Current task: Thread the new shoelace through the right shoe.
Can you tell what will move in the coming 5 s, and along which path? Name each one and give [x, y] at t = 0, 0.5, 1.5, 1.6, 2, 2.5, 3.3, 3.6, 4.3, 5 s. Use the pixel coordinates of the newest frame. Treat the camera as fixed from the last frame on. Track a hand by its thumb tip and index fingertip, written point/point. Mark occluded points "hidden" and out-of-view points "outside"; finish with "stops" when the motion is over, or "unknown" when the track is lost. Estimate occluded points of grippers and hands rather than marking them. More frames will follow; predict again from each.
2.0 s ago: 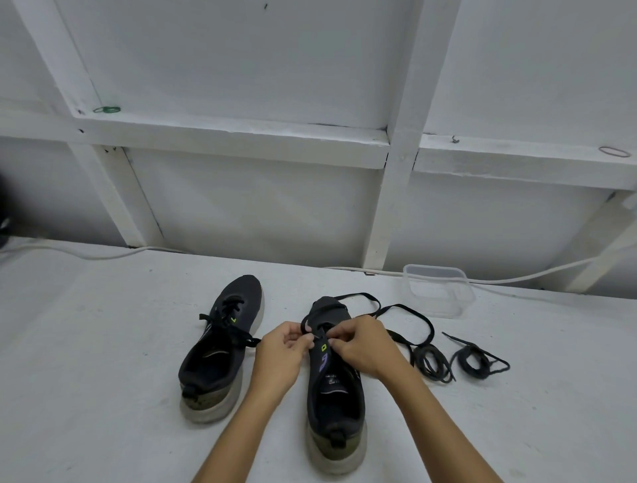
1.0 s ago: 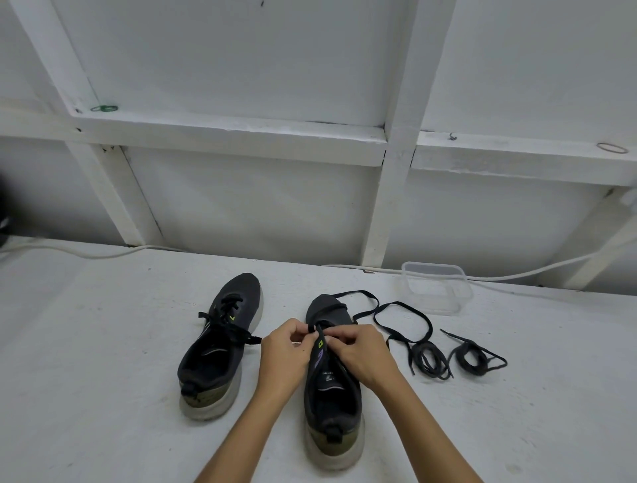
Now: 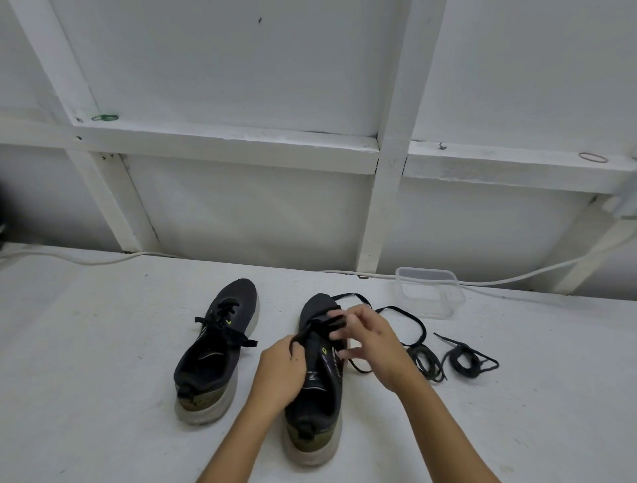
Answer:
flat black shoelace: [370, 310] [362, 312] [357, 321] [358, 323] [353, 320] [365, 337] [373, 319] [370, 296] [352, 318] [363, 311]
left hand: [292, 341]/[302, 356] [333, 356]/[321, 346] [321, 353]/[310, 351] [322, 353]/[309, 352] [320, 355]/[309, 358] [320, 355]/[308, 359] [322, 357]/[308, 357] [320, 356]/[309, 357] [322, 318]/[327, 316] [284, 320]/[284, 314]
right hand: [346, 314]/[341, 325] [351, 294]/[345, 304] [324, 335]/[341, 317] [329, 338]/[334, 328] [365, 290]/[366, 296] [344, 337]/[345, 347] [329, 332]/[327, 336] [395, 267]/[396, 270] [347, 291]/[335, 286] [346, 343]/[349, 348]

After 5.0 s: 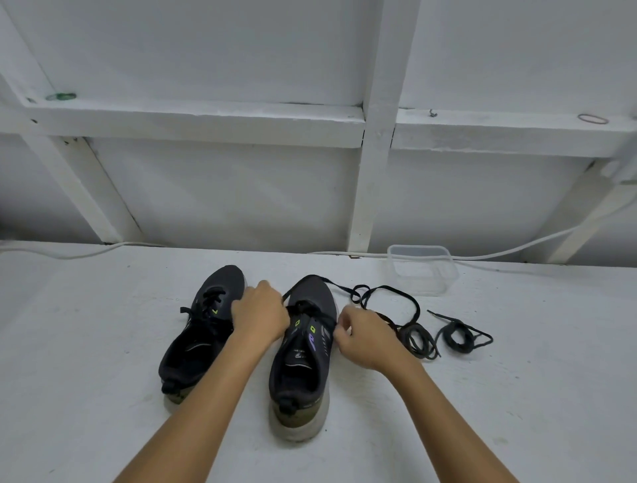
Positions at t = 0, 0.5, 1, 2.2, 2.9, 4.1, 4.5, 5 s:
black sneaker: [304, 358] [304, 358] [304, 358] [304, 358] [303, 357] [304, 357] [317, 356] [314, 355]
flat black shoelace: [353, 293] [331, 284] [330, 278] [314, 256] [314, 276] stops
left hand: [273, 306]/[273, 299] [325, 288]/[323, 290] [322, 279]/[330, 279] [245, 216]/[248, 211] [308, 314]/[310, 316] [313, 316]/[317, 311] [318, 313]/[322, 315] [306, 315]/[313, 318]
right hand: [337, 326]/[340, 330] [332, 285]/[330, 281] [332, 271]/[332, 280] [362, 300]/[362, 316] [339, 316]/[337, 315] [322, 313]/[329, 313] [322, 317]/[320, 312] [314, 330]/[318, 348]

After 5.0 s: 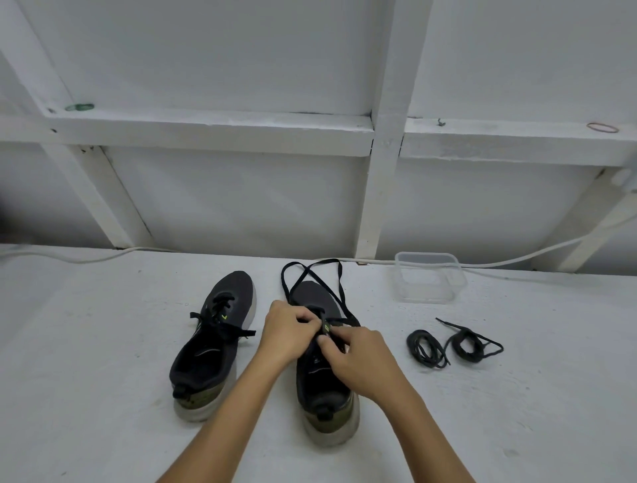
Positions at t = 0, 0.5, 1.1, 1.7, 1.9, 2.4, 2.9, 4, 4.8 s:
black sneaker: [322, 362] [333, 357] [334, 349] [330, 365] [330, 365] [330, 364] [332, 363] [341, 364] [339, 363]
flat black shoelace: [318, 280] [317, 275] [323, 274] [319, 270] [317, 272] [337, 281] [341, 281] [345, 294] [341, 296]
left hand: [314, 321]/[321, 325] [324, 319]/[329, 324] [303, 286]/[310, 296] [304, 305]/[302, 317] [316, 319]/[311, 327] [319, 327]/[309, 329] [323, 329]/[323, 328] [321, 323]/[325, 328] [324, 332]/[320, 342]
right hand: [322, 337]/[327, 355] [356, 321]/[359, 335] [298, 334]/[330, 322] [322, 318]/[326, 328] [332, 300]/[335, 303] [362, 283]/[364, 265] [353, 275]/[340, 256] [350, 328]/[340, 330] [328, 343]/[346, 343]

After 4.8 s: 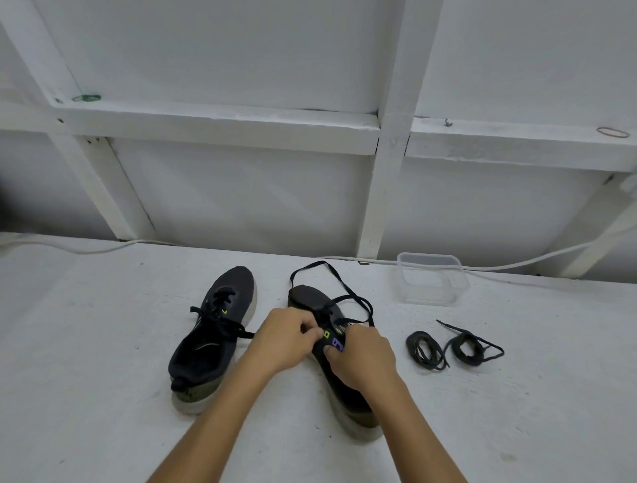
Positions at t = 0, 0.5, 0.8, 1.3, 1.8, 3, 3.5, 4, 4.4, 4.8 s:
black sneaker: [337, 362] [338, 360] [338, 360] [339, 360] [340, 359] [323, 368] stops
flat black shoelace: [341, 295] [315, 308] [275, 275] [319, 272] [322, 271] [290, 269] [306, 266] [334, 272] [342, 282] [343, 282]
left hand: [324, 330]/[320, 339] [283, 272]/[267, 291] [167, 207]/[157, 231] [325, 313]/[328, 296] [329, 309]/[329, 308] [309, 302]/[294, 322] [323, 273]/[331, 280] [300, 321]/[286, 336] [309, 320]/[299, 335] [315, 302]/[308, 315]
right hand: [327, 341]/[345, 341] [333, 335]/[348, 343] [333, 333]/[348, 338] [331, 334]/[348, 336] [335, 335]/[347, 338] [312, 307]/[322, 316] [303, 307]/[317, 326] [421, 271]/[413, 270] [382, 310]/[401, 330] [321, 322]/[314, 307]

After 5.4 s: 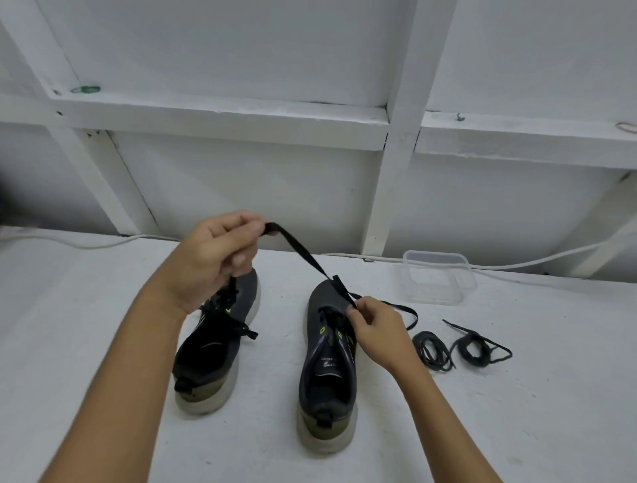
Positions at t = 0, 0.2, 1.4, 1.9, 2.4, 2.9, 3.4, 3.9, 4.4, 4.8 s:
flat black shoelace: [328, 278] [348, 271] [346, 290] [353, 295] [354, 295] [354, 296] [355, 296] [362, 297] [362, 295] [364, 300]
left hand: [269, 229]/[276, 238] [314, 261]/[316, 271] [294, 314]/[304, 321] [306, 318]/[307, 308] [312, 326]/[315, 323] [312, 324]/[317, 324] [317, 328]/[318, 309] [339, 353]/[330, 340] [301, 331]/[300, 348] [344, 355]/[342, 341]
right hand: [347, 309]/[346, 313] [325, 294]/[344, 248] [361, 291]/[367, 268] [336, 334]/[321, 334] [327, 332]/[319, 330] [327, 331]/[318, 331] [324, 332]/[320, 335] [329, 326]/[329, 336] [331, 330]/[330, 335] [356, 313]/[354, 321]

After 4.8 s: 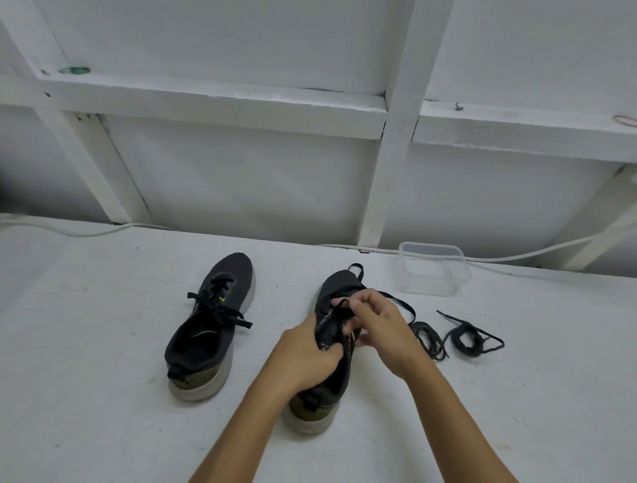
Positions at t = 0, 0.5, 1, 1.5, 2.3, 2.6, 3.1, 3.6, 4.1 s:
black sneaker: [327, 352] [328, 353] [309, 341] stops
flat black shoelace: [359, 290] [353, 287] [358, 288] [353, 295] [356, 289] [353, 293] [354, 295] [360, 282] [350, 279]
left hand: [338, 343]/[337, 330] [339, 351]/[320, 333] [321, 333]/[304, 325] [321, 334]/[305, 326] [320, 333]/[302, 327] [320, 333]/[302, 328] [318, 333]/[302, 328] [325, 327]/[305, 334] [282, 295]/[270, 288]
right hand: [351, 302]/[348, 310] [346, 284]/[341, 296] [324, 318]/[325, 321] [322, 288]/[339, 295] [326, 298]/[321, 313] [328, 299]/[322, 295] [328, 290]/[327, 302] [360, 250]/[361, 262] [342, 284]/[343, 271]

